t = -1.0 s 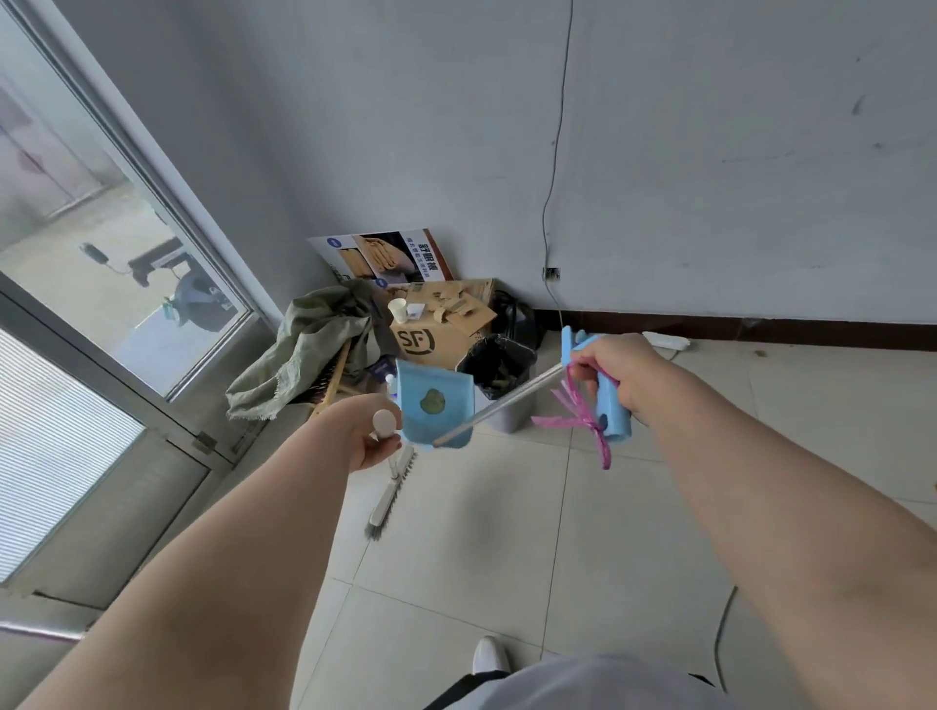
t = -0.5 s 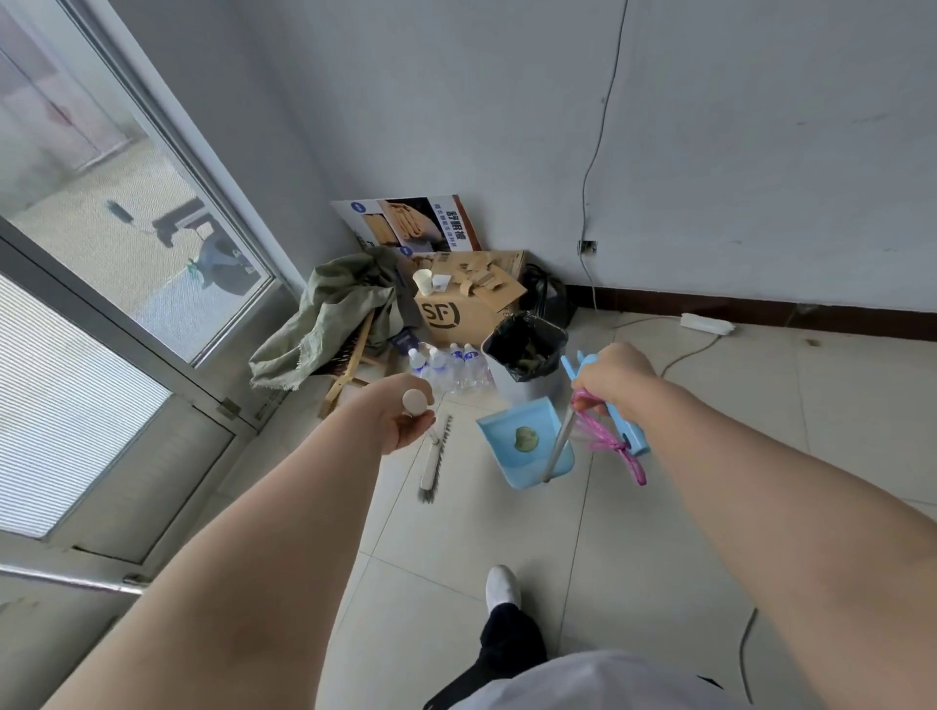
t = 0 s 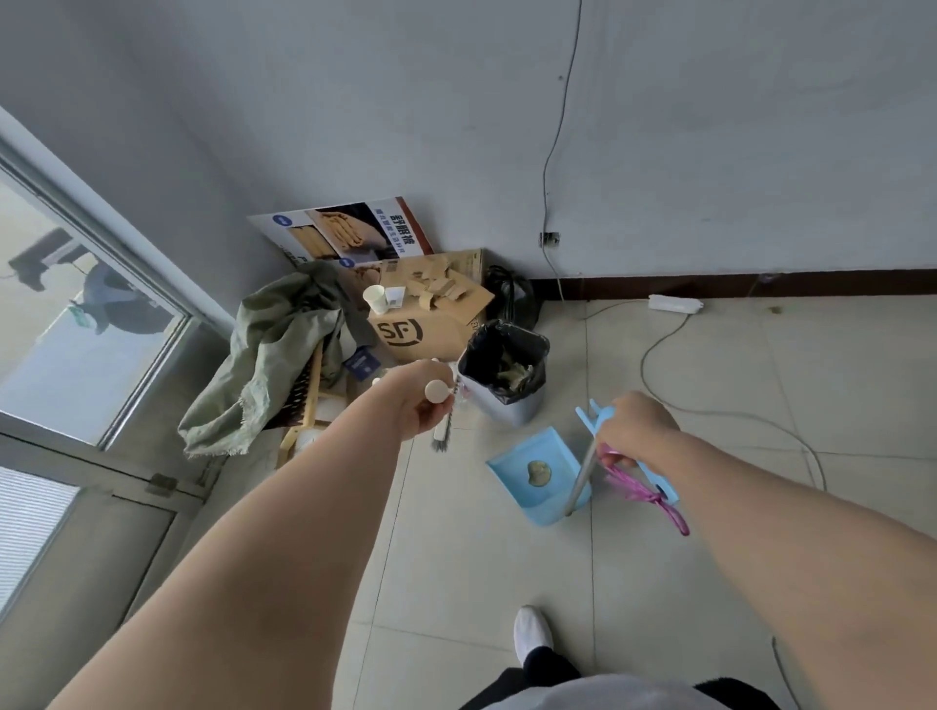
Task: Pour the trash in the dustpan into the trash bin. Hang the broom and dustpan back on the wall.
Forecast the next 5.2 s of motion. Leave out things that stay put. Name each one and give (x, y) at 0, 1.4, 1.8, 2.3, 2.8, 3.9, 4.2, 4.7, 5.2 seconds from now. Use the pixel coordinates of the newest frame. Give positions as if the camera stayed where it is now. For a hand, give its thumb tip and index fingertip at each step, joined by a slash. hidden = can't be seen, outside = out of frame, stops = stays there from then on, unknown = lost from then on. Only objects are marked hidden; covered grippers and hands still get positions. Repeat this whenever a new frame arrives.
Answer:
white broom with metal pole: (444, 422) (614, 322) (586, 357) (565, 433) (625, 462) (709, 454) (724, 456) (693, 496) (676, 495)
blue long-handled dustpan with pink ribbon: (545, 477) (666, 367) (648, 400) (616, 485) (618, 517) (650, 526) (654, 527) (667, 536) (665, 532)
left hand: (451, 387)/(449, 384) (610, 299)/(610, 293) (592, 317)/(592, 313) (569, 395)/(561, 398) (628, 424)/(618, 428) (710, 430)/(708, 445) (735, 429)/(728, 432) (689, 486)/(692, 482) (677, 481)/(685, 475)
right hand: (606, 438)/(605, 437) (729, 364)/(717, 355) (721, 397)/(715, 387) (671, 488)/(670, 475) (664, 512)/(664, 504) (677, 488)/(663, 451) (685, 484)/(675, 459) (711, 529)/(719, 509) (712, 520)/(717, 520)

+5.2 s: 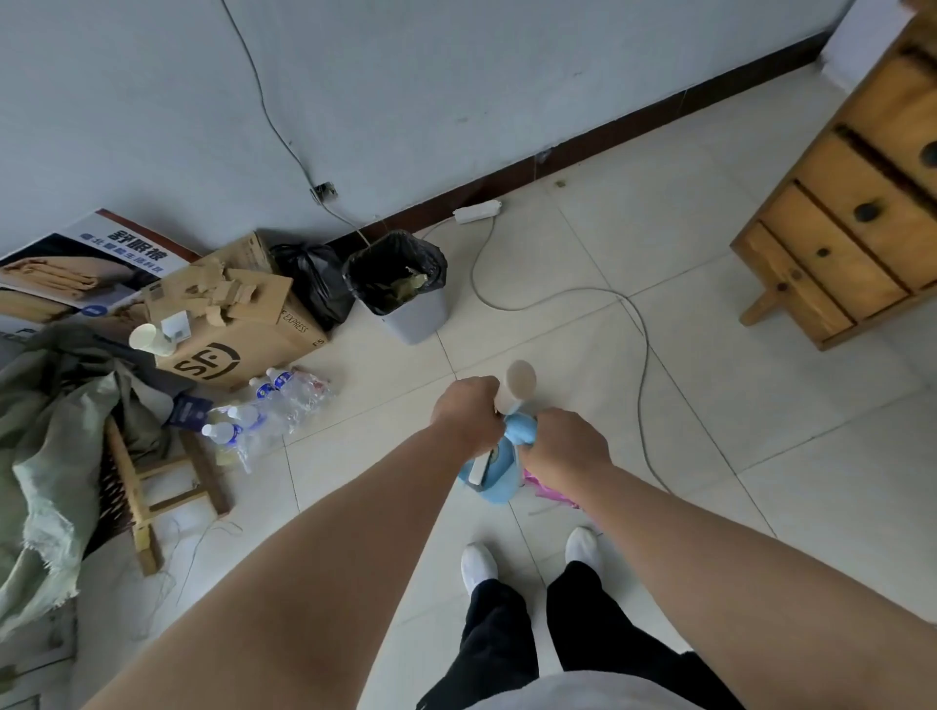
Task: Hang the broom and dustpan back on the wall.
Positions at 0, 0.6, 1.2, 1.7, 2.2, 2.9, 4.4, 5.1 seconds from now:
white broom with metal pole: (495, 432) (458, 359) (532, 193) (659, 24) outside outside outside outside
blue long-handled dustpan with pink ribbon: (496, 473) (477, 440) (540, 341) (651, 195) (654, 0) outside outside outside
left hand: (490, 419)/(496, 407) (456, 319)/(457, 304) (557, 123)/(541, 125) outside outside outside outside outside
right hand: (530, 440)/(534, 437) (499, 324)/(607, 244) (592, 195)/(606, 158) outside outside outside outside outside

